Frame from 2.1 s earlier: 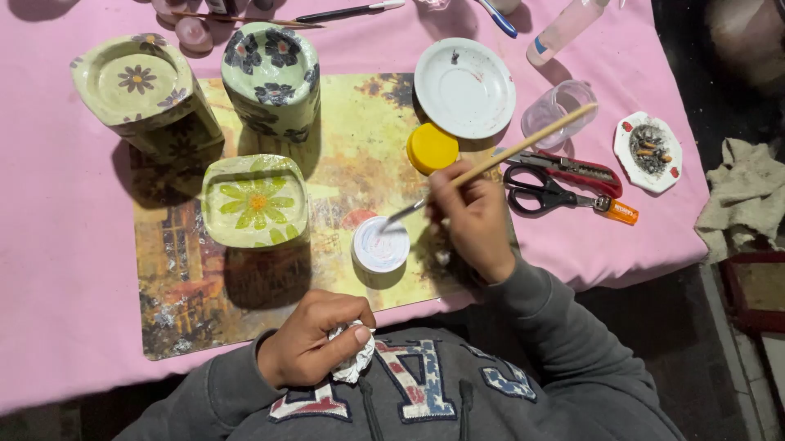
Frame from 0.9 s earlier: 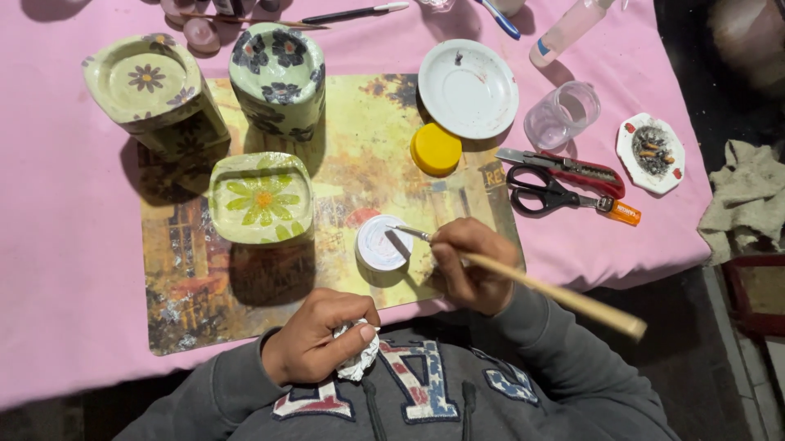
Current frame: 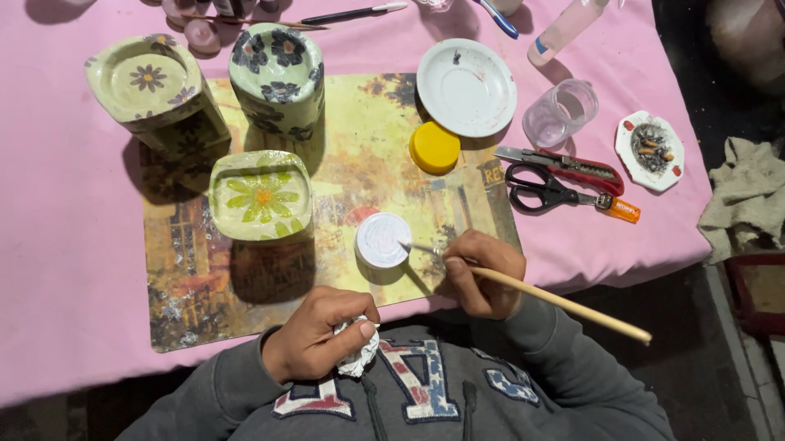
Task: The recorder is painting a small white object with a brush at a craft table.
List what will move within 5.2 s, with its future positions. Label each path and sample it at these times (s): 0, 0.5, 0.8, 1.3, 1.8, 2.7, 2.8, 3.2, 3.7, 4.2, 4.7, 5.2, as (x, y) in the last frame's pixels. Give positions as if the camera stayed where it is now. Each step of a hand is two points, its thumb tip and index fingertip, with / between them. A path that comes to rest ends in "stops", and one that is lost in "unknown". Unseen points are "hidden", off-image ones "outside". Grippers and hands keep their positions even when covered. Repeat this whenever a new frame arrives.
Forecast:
long wooden-handled paintbrush: (520, 288) (527, 229) (520, 225) (517, 207) (522, 192) (532, 184) (522, 175) (534, 200) (499, 210) (535, 303) (510, 316) (499, 332)
crumpled white tissue: (358, 353) (357, 350) (358, 351) (359, 353) (357, 352) (357, 353) (358, 353) (355, 353) (355, 379) stops
left hand: (369, 328)/(365, 334) (369, 327)/(363, 333) (369, 327)/(363, 333) (370, 327)/(364, 336) (368, 320)/(362, 335) (367, 319)/(364, 338) (369, 319)/(364, 339) (362, 323)/(360, 336) (365, 348)/(355, 358) (362, 359)/(350, 372) (366, 355)/(354, 368) (366, 354)/(356, 366)
right hand: (453, 258)/(451, 254) (458, 224)/(458, 234) (449, 225)/(449, 236) (447, 208)/(446, 220) (451, 200)/(453, 217) (466, 186)/(463, 203) (456, 185)/(454, 203) (471, 203)/(467, 222) (435, 219)/(433, 233) (475, 277)/(466, 275) (455, 285)/(457, 280) (446, 286)/(451, 283)

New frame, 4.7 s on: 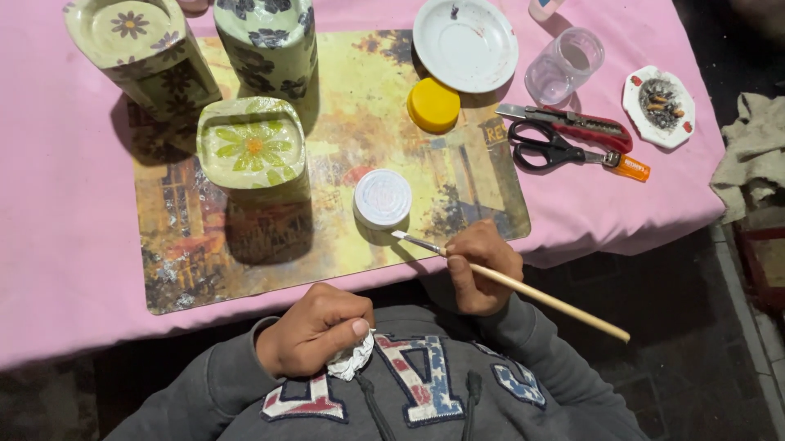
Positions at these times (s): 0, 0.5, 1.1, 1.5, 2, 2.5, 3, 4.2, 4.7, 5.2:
long wooden-handled paintbrush: (508, 283) (497, 299) (496, 302) (495, 301) (529, 257) (523, 201) (524, 206) (399, 55) (405, 107) (356, 189)
crumpled white tissue: (353, 356) (353, 354) (353, 353) (352, 352) (350, 351) (343, 335) (351, 327) (317, 320) stops
left hand: (363, 324)/(351, 339) (363, 323)/(353, 337) (362, 322)/(351, 337) (362, 320)/(351, 337) (362, 321)/(350, 335) (357, 306)/(346, 322) (366, 298)/(349, 318) (328, 291)/(312, 303) (321, 296)/(316, 301) (322, 294)/(322, 298)
right hand: (451, 254)/(453, 249) (442, 255)/(447, 252) (440, 253)/(447, 249) (439, 252)/(443, 251) (477, 218)/(479, 219) (468, 187)/(461, 186) (464, 195)/(460, 209) (368, 108)/(375, 119) (359, 192)/(357, 179) (346, 216)/(341, 199)

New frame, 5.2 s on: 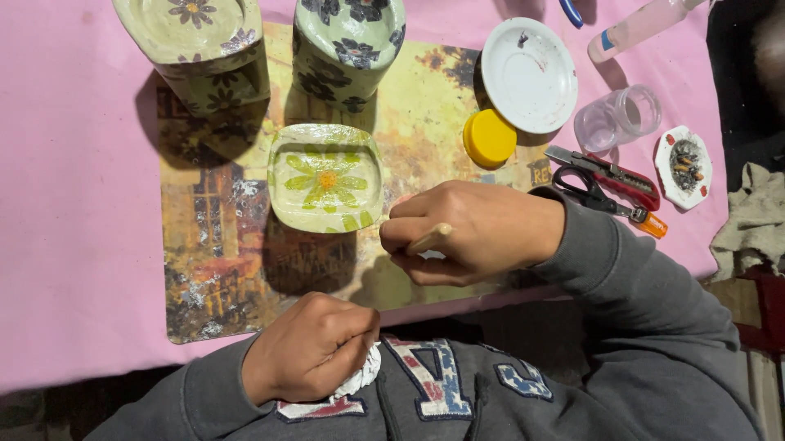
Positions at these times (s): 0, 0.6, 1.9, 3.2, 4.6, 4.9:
long wooden-handled paintbrush: (427, 241) (534, 176) (440, 265) (559, 361) (580, 270) (594, 262)
crumpled white tissue: (362, 372) (363, 372) (361, 369) (361, 356) (357, 356) (359, 350)
left hand: (365, 343)/(360, 344) (366, 343)/(356, 345) (367, 338)/(353, 341) (368, 327)/(357, 335) (365, 324)/(359, 334) (367, 320)/(364, 328)
right hand: (410, 269)/(410, 250) (440, 220)/(440, 212) (420, 290)/(416, 266) (493, 323)/(495, 313) (546, 256)/(537, 254) (567, 246)/(560, 248)

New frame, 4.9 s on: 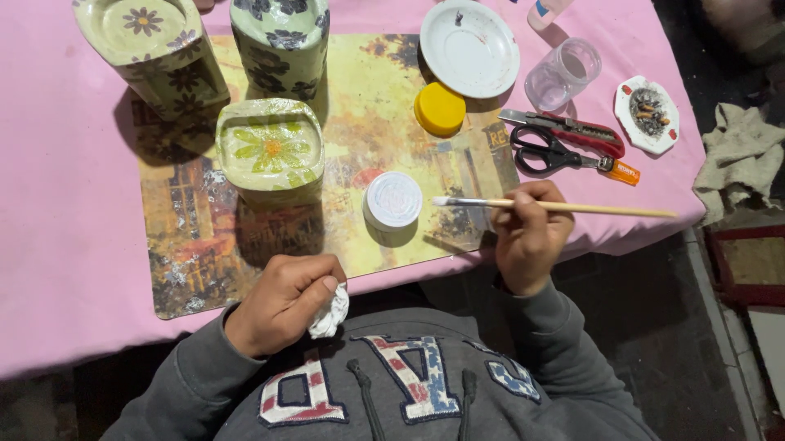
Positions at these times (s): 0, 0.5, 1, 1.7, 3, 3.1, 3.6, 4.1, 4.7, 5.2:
long wooden-handled paintbrush: (552, 206) (514, 241) (486, 234) (458, 173) (472, 265) (481, 264) (494, 272) (511, 269) (552, 205) (548, 180)
crumpled white tissue: (330, 311) (349, 309) (351, 307) (354, 309) (390, 275) (403, 272) (399, 277) (393, 265) (413, 221) (411, 212)
left hand: (333, 281)/(334, 292) (353, 293)/(357, 289) (355, 293)/(361, 291) (357, 295)/(361, 294) (373, 283)/(398, 253) (392, 290)/(410, 257) (403, 287)/(401, 269) (398, 266)/(393, 259) (416, 223)/(428, 191) (409, 196)/(420, 201)
right hand: (524, 195)/(519, 199) (494, 229)/(487, 213) (451, 247)/(465, 228) (439, 175)/(443, 160) (408, 282)/(419, 260) (422, 271)/(434, 258) (439, 276)/(445, 254) (473, 261)/(456, 266) (535, 205)/(515, 207) (543, 177)/(521, 185)

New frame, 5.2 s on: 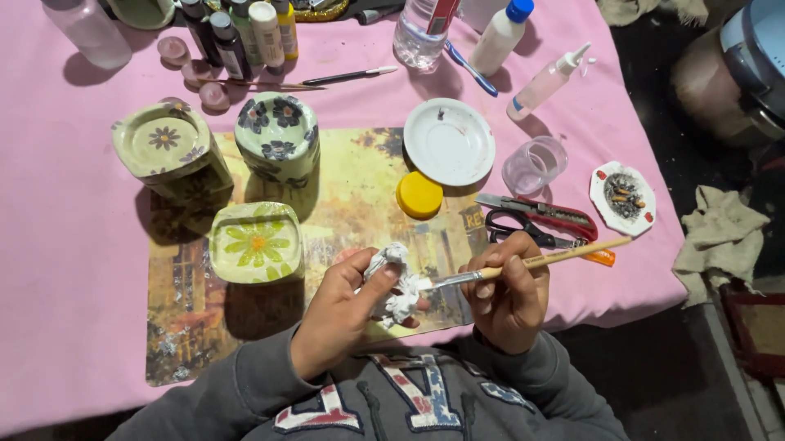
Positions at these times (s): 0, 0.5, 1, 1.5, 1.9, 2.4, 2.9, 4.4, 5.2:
long wooden-handled paintbrush: (525, 263) (464, 294) (483, 298) (470, 298) (540, 305) (513, 287) (514, 282) (542, 317) (583, 318)
crumpled white tissue: (396, 285) (410, 310) (407, 312) (410, 306) (398, 284) (408, 294) (424, 286) (414, 321) (425, 306)
left hand: (394, 271)/(407, 274) (414, 301)/(417, 276) (422, 310)/(414, 292) (408, 288)/(412, 292) (397, 276)/(395, 257) (406, 296)/(418, 262) (412, 324)/(424, 255) (414, 309)/(414, 324) (416, 312)/(436, 280)
right hand: (519, 261)/(500, 266) (425, 303)/(428, 272) (449, 289)/(446, 281) (421, 312)/(430, 278) (577, 300)/(517, 282) (498, 273)/(480, 281) (495, 266)/(476, 276) (486, 300)/(472, 312) (519, 313)/(504, 300)

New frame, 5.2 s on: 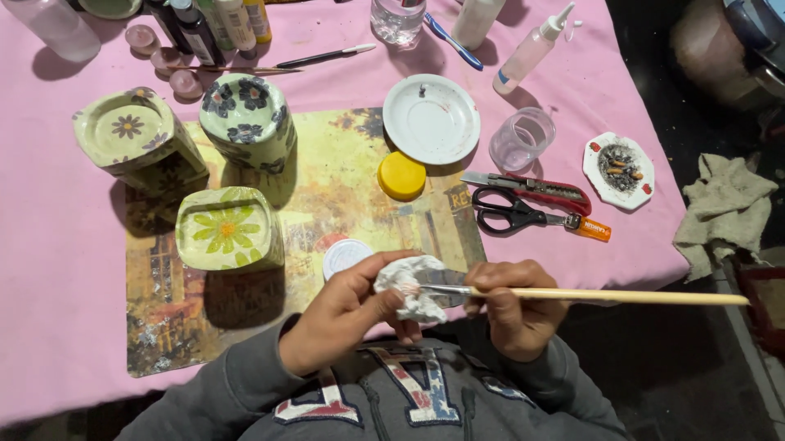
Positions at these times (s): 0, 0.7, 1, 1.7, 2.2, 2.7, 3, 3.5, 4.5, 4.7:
long wooden-handled paintbrush: (572, 294) (609, 287) (567, 287) (586, 266) (515, 263) (547, 261) (517, 264) (536, 275) (534, 267) (534, 262)
crumpled white tissue: (411, 288) (400, 286) (416, 291) (411, 281) (399, 298) (404, 277) (397, 285) (397, 279) (399, 278) (382, 270)
left hand: (401, 294)/(422, 262) (389, 285)/(413, 261) (409, 308)/(420, 267) (407, 299)/(417, 257) (397, 286)/(395, 301) (407, 291)/(410, 264) (397, 283)/(407, 286) (406, 283)/(403, 282) (411, 282)/(412, 281) (394, 275)/(397, 280)
right hand: (505, 292)/(491, 279) (543, 284)/(526, 277) (494, 281)/(483, 278) (550, 266)/(528, 270) (475, 262)/(472, 271) (531, 249)/(511, 263) (498, 252)/(480, 264) (506, 266)/(490, 272) (513, 256)/(495, 267) (522, 247)/(501, 262)

